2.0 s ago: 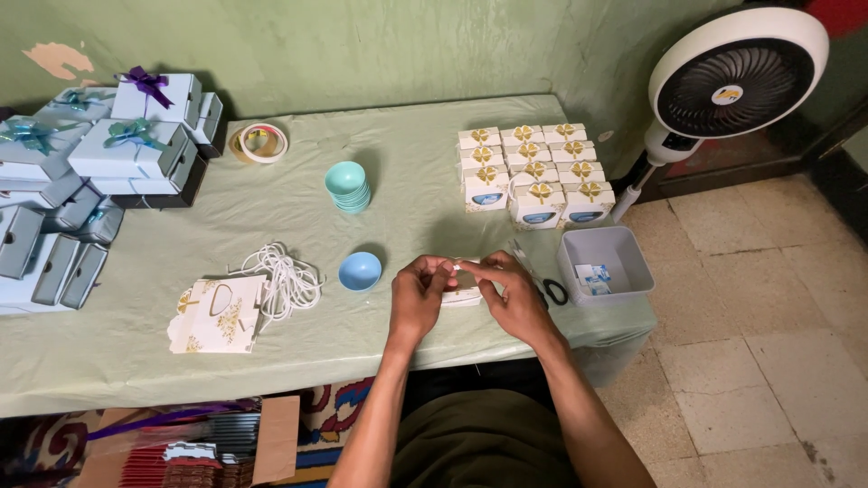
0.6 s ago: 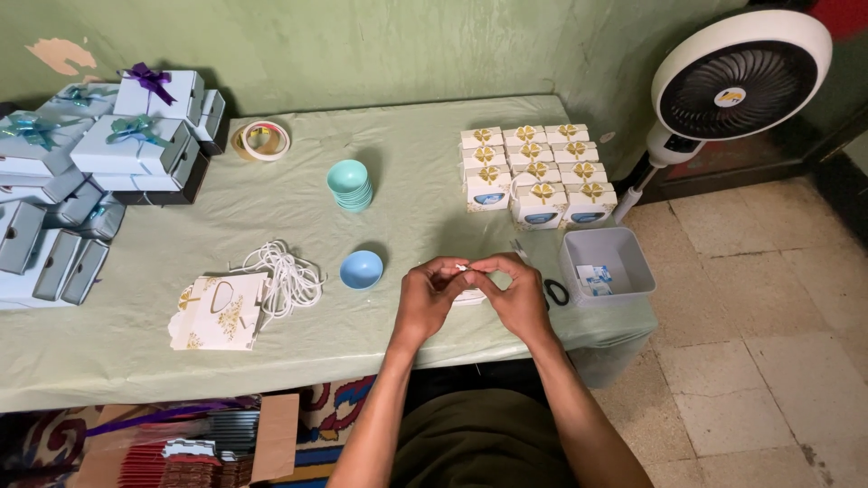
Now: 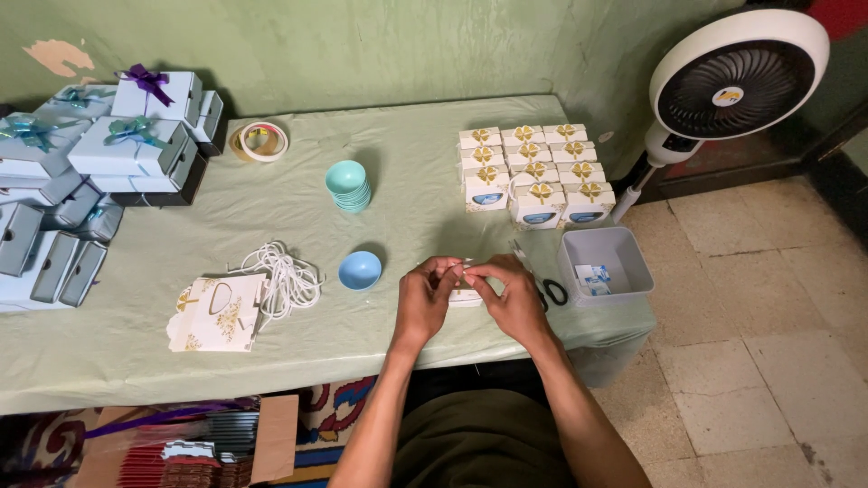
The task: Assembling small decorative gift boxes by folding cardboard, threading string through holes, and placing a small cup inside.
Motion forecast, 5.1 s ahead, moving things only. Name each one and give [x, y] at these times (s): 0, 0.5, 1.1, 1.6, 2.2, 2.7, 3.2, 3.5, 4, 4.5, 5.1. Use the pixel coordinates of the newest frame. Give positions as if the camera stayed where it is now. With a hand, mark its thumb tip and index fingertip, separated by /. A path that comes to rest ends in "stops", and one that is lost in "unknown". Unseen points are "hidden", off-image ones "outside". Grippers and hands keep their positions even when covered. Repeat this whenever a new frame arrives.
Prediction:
white string handle: [464, 270] [464, 270] [471, 282] [475, 293] [477, 291] [483, 296] [473, 307] [472, 314] [459, 311] [458, 310] [463, 317]
left hand: [463, 267]/[465, 264] [457, 267]/[460, 264] [458, 277]/[463, 269] [457, 278]/[461, 270] [464, 280]/[467, 271] [464, 280]/[468, 270] [466, 281]/[469, 272] [465, 282]/[467, 272] [427, 253]/[413, 248] [418, 271]/[415, 262] [448, 264]/[413, 248]
right hand: [471, 280]/[466, 274] [471, 282]/[465, 275] [485, 283]/[486, 267] [487, 295]/[486, 276] [482, 291]/[482, 272] [494, 294]/[493, 281] [482, 292]/[481, 272] [484, 294]/[483, 276] [475, 277]/[488, 268] [488, 281]/[495, 264] [473, 271]/[495, 255]

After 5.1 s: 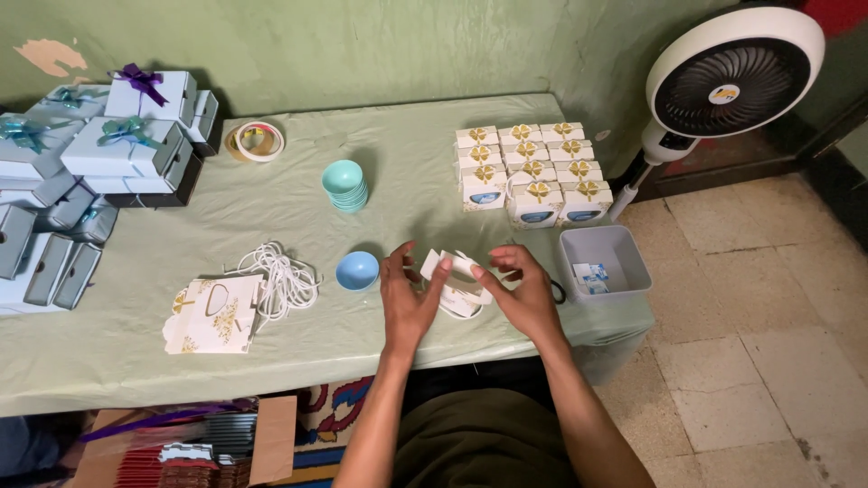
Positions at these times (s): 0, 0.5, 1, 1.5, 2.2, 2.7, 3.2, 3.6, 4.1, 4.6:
small blue bowl: [357, 271] [357, 271] [357, 271] [357, 271] [357, 271] [353, 272] [352, 266] [411, 251] [460, 249] [457, 246]
left hand: [446, 263]/[411, 247] [468, 281]/[418, 248] [433, 259]/[433, 256] [445, 249]/[445, 241] [422, 255]/[416, 252] [382, 274]/[333, 250] [374, 272]/[337, 258] [398, 235]/[411, 237] [447, 245]/[439, 244] [435, 279]/[434, 275]
right hand: [472, 270]/[493, 253] [475, 281]/[488, 257] [456, 296]/[495, 262] [456, 296]/[489, 267] [490, 265]/[496, 257] [505, 258]/[514, 254] [506, 261]/[514, 254] [461, 279]/[469, 241] [470, 272]/[481, 227] [468, 264]/[470, 226]

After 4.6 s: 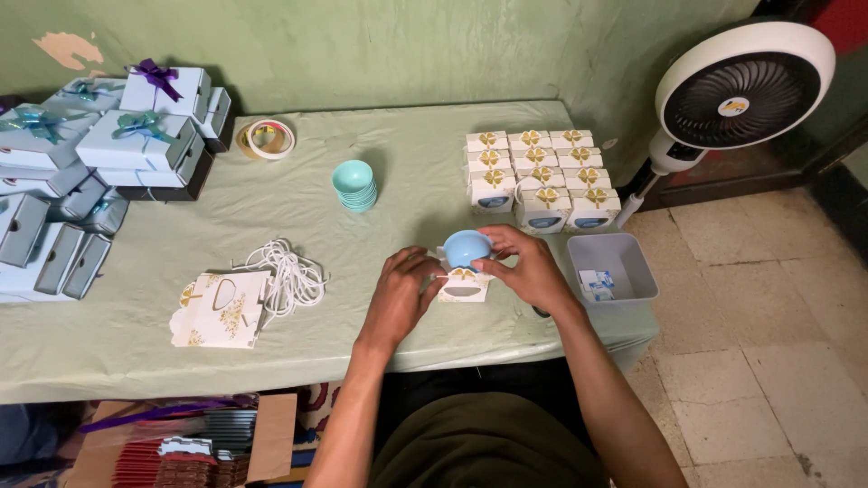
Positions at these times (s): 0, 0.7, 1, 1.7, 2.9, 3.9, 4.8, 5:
white and gold gift box: [464, 279] [463, 266] [462, 265] [467, 271] [484, 273] stops
small blue bowl: [467, 249] [460, 238] [462, 272] [468, 279] stops
small blue and white card: hidden hidden hidden hidden hidden [607, 282] [566, 248] [509, 258]
left hand: [443, 281]/[443, 278] [449, 256]/[443, 254] [447, 254]/[443, 252] [450, 280]/[447, 281] [599, 308]/[593, 289] [595, 310]/[591, 292] [550, 293]/[553, 279] [467, 307]/[465, 286]
right hand: [477, 267]/[480, 230] [476, 246]/[458, 226] [467, 247]/[456, 233] [465, 256]/[463, 248] [610, 299]/[605, 286] [611, 285]/[607, 274] [576, 252]/[578, 236] [521, 260]/[518, 250]

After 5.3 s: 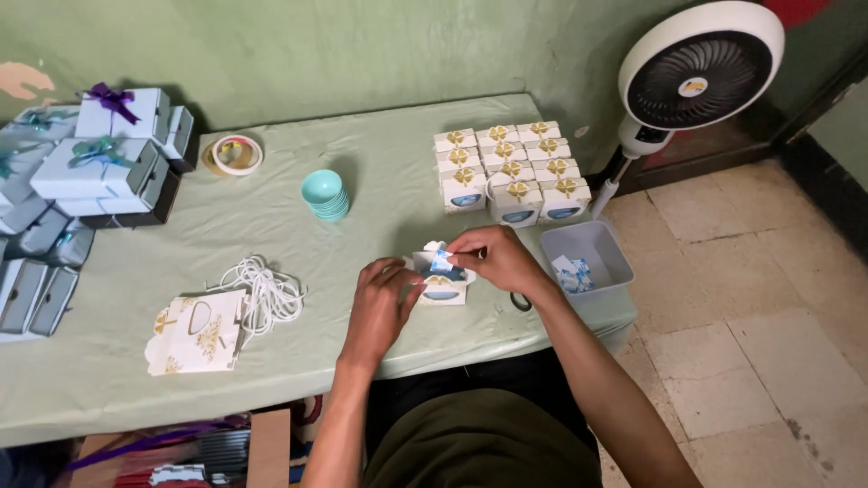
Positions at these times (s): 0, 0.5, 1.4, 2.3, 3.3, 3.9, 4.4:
white and gold gift box: [442, 278] [437, 263] [431, 260] [432, 261] [434, 277] stops
left hand: [424, 284]/[421, 284] [421, 252]/[416, 248] [410, 246]/[409, 241] [413, 247]/[409, 243] [400, 269]/[393, 259] [421, 271]/[407, 259] [422, 272]/[418, 270]
right hand: [452, 261]/[444, 252] [447, 240]/[436, 235] [444, 235]/[434, 231] [445, 242]/[436, 238] [457, 265]/[455, 251] [448, 271]/[444, 255] [444, 272]/[446, 261]

